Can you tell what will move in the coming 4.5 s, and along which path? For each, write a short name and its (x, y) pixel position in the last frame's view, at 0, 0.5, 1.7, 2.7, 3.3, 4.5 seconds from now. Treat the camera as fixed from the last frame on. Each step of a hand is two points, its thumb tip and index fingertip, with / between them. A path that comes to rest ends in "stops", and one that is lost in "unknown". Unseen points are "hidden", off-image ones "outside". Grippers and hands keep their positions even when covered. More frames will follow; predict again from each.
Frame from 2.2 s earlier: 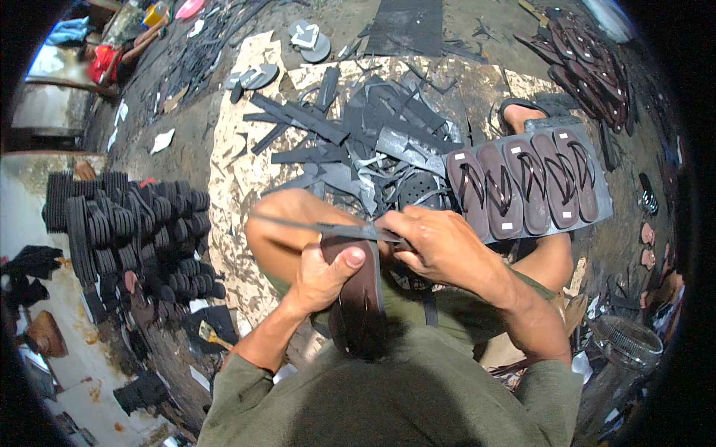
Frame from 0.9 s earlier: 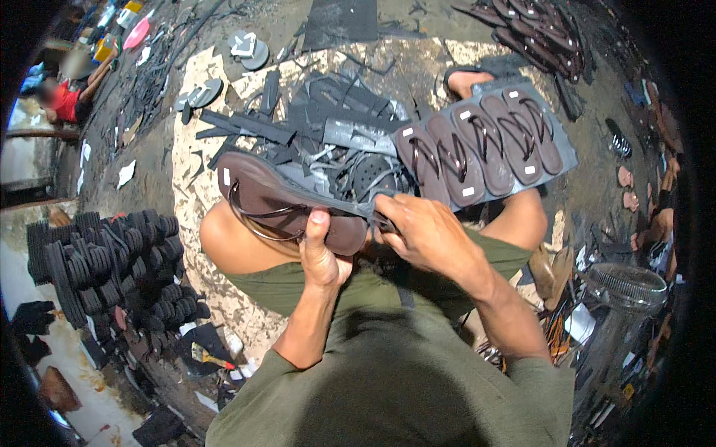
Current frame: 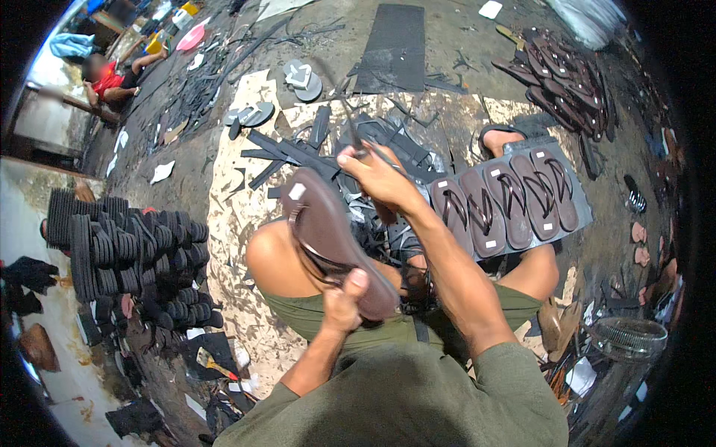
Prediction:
long knife with wooden handle: (351, 129) (372, 182) (365, 278) (383, 219) (415, 180) hidden
brown flip-flop: (339, 244) (345, 270) (366, 320) (332, 214) (377, 203) hidden
brown flip-flop: (452, 215) (452, 215) (452, 215) (452, 215) (452, 215) (446, 200)
left hand: (366, 274)/(369, 261) (305, 215)/(328, 211) (377, 304)/(376, 286) (332, 236)/(358, 216) (370, 225)/(394, 225) (457, 200)/(455, 201)
right hand: (345, 161)/(350, 164) (374, 260)/(377, 242) (433, 286)/(414, 266) (408, 272)/(403, 236) (410, 210)/(411, 226) (462, 263)/(471, 258)

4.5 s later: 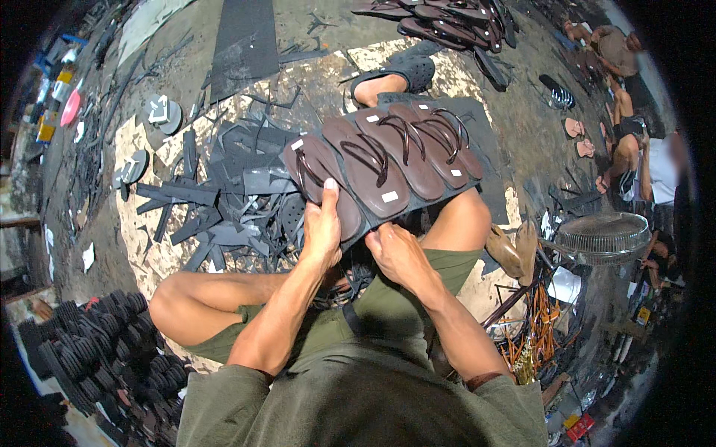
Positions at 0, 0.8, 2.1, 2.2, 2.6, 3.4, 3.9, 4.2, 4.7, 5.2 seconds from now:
long knife with wooden handle: hidden hidden (194, 297) (198, 298) (248, 306) (270, 279) (282, 264) (263, 268) (203, 286) (202, 252)
brown flip-flop: (320, 184) (319, 254) (249, 347) (249, 348) (261, 354) (255, 319) (208, 282) (210, 287) (209, 295) (220, 296)
grey rubber sheet with brown flip-flops attached: (420, 151) (393, 157) stops
left hand: (330, 181)/(335, 179) (302, 273)/(302, 262) (206, 317)/(223, 297) (209, 317)/(225, 298) (247, 331)/(255, 311) (194, 346)/(232, 297) (210, 288)/(229, 259) (221, 297)/(230, 273) (222, 314)/(236, 283) (238, 315)/(241, 291)
right hand: (367, 241)/(377, 230) (280, 162)/(288, 163) (259, 304)/(236, 285) (254, 302)/(232, 286) (312, 293)/(296, 278) (293, 253)/(245, 235) (322, 298)/(305, 278) (312, 290)/(295, 271) (256, 290)/(237, 274) (173, 226)/(172, 213)

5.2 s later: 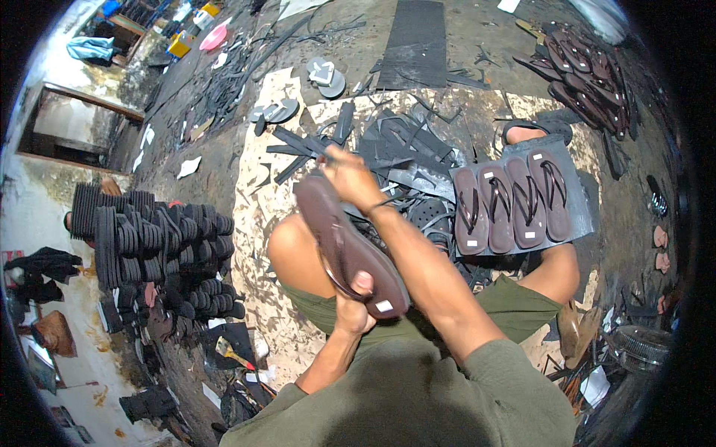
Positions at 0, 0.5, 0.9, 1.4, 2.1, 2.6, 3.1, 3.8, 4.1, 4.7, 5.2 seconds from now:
long knife with wooden handle: (357, 202) (384, 165) (376, 254) (327, 273) (410, 210) (383, 231) (581, 129) (535, 226) (506, 264) (449, 201) (407, 163)
brown flip-flop: (347, 248) (372, 284) (363, 308) (367, 316) (351, 213) (345, 230) (564, 72) hidden hidden hidden hidden
brown flip-flop: (469, 210) (469, 210) (469, 210) (469, 210) (469, 210) (469, 210) (469, 210) (474, 214) (448, 205) (439, 212) (430, 206)
grey rubber sheet with brown flip-flops attached: (528, 199) (528, 199) (528, 199) (528, 199) (528, 199) (528, 199) (528, 199) (538, 199) (510, 171) (490, 162) (460, 168)
left hand: (357, 271)/(362, 254) (361, 237)/(376, 234) (361, 258)/(368, 261) (383, 293)/(385, 284) (364, 207)/(376, 195) (360, 236)/(371, 224) (436, 189)/(445, 195) (471, 196)/(470, 206) (445, 183)/(451, 196) (438, 192)/(446, 203) (426, 196)/(433, 206)
right hand: (324, 173)/(327, 161) (380, 254)/(387, 235) (420, 274)/(411, 254) (403, 278)/(392, 262) (433, 259)/(430, 228) (408, 260)/(407, 236) (564, 122)/(552, 126) (520, 258)/(521, 248) (502, 286)/(505, 279) (474, 236)/(481, 232) (444, 195)/(443, 191)

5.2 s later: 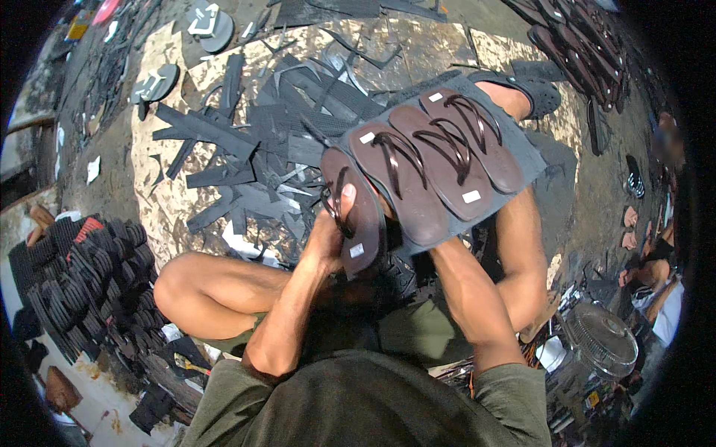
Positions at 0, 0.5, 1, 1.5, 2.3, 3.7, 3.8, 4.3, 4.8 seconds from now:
long knife with wooden handle: (319, 136) (311, 158) (337, 324) (265, 320) (246, 364) (213, 267) (226, 243) (422, 224) (401, 254)
brown flip-flop: (352, 210) (278, 300) (257, 404) (271, 414) (291, 414) (226, 330) (228, 332) (245, 321) (291, 268)
left hand: (347, 192)/(359, 198) (275, 298)/(287, 260) (224, 344)/(260, 324) (258, 382)/(279, 339) (311, 403)/(319, 365) (240, 322)/(265, 291) (256, 326)/(277, 293) (323, 351)/(336, 313) (359, 307)/(356, 279)
right hand: (374, 182)/(374, 171) (298, 226)/(289, 217) (344, 326)/(337, 313) (334, 337)/(324, 326) (319, 366)/(312, 343) (281, 290)/(272, 272) (265, 252)/(254, 233) (376, 295)/(381, 271) (375, 304)/(374, 288)

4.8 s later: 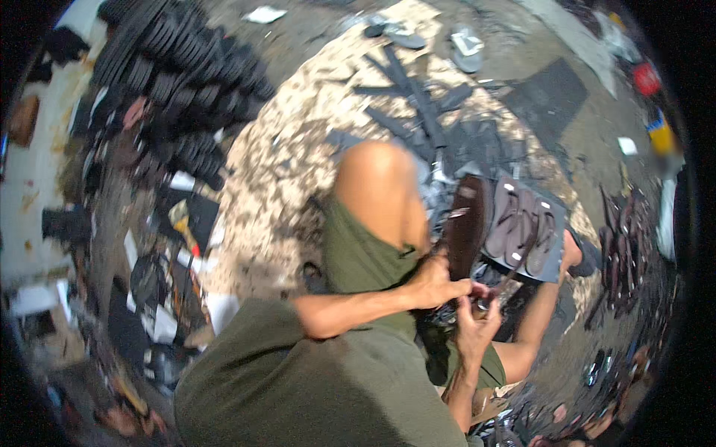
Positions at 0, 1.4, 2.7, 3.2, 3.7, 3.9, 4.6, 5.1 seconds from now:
long knife with wooden handle: (512, 274) hidden (524, 225) (434, 284) (425, 276) (422, 281) (482, 270) (450, 286)
brown flip-flop: (468, 229) (427, 268) (442, 287) (430, 320) (437, 327) (435, 326) (471, 233) (442, 244)
left hand: (470, 288)/(475, 271) (459, 211)/(446, 206) (465, 283)/(461, 255) (445, 332)/(448, 309) (453, 345)/(459, 325) (455, 341)/(463, 316) (479, 226)/(489, 228) (449, 244)/(457, 243)
right hand: (463, 298)/(473, 286) (474, 288)/(482, 272) (484, 293)/(491, 271) (467, 337)/(480, 318) (466, 317)/(470, 299) (472, 319)/(470, 295) (462, 293)/(489, 280) (444, 335)/(459, 319)

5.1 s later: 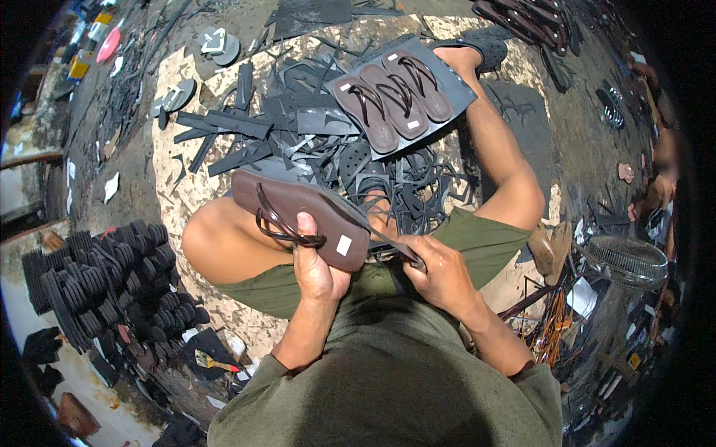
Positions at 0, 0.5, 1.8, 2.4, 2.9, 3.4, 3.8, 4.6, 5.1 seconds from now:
long knife with wooden handle: (364, 227) (305, 204) (474, 98) (410, 150) (398, 149) hidden hidden (298, 95) (336, 245)
brown flip-flop: (368, 113) (368, 113) (363, 114) (330, 123) (354, 126) (336, 115) (334, 113) (302, 195) (285, 285)
grey rubber sheet with brown flip-flops attached: (401, 98) (401, 98) (398, 97) (369, 107) (396, 101) (386, 92) (392, 94) stops
left hand: (296, 218)/(318, 199) (311, 242)/(327, 221) (385, 126)/(344, 133) (338, 121)/(324, 143) (352, 116)/(364, 130) (339, 109)/(357, 121) (334, 109)/(354, 124) (254, 182)/(271, 168) (236, 234)/(257, 215)
right hand: (409, 264)/(402, 240) (348, 230)/(341, 207) (461, 130)/(463, 119) (417, 186)/(422, 173) (401, 165)/(415, 160) (363, 128)/(364, 116) (352, 102)/(359, 90) (314, 179)/(323, 159) (373, 270)/(361, 251)

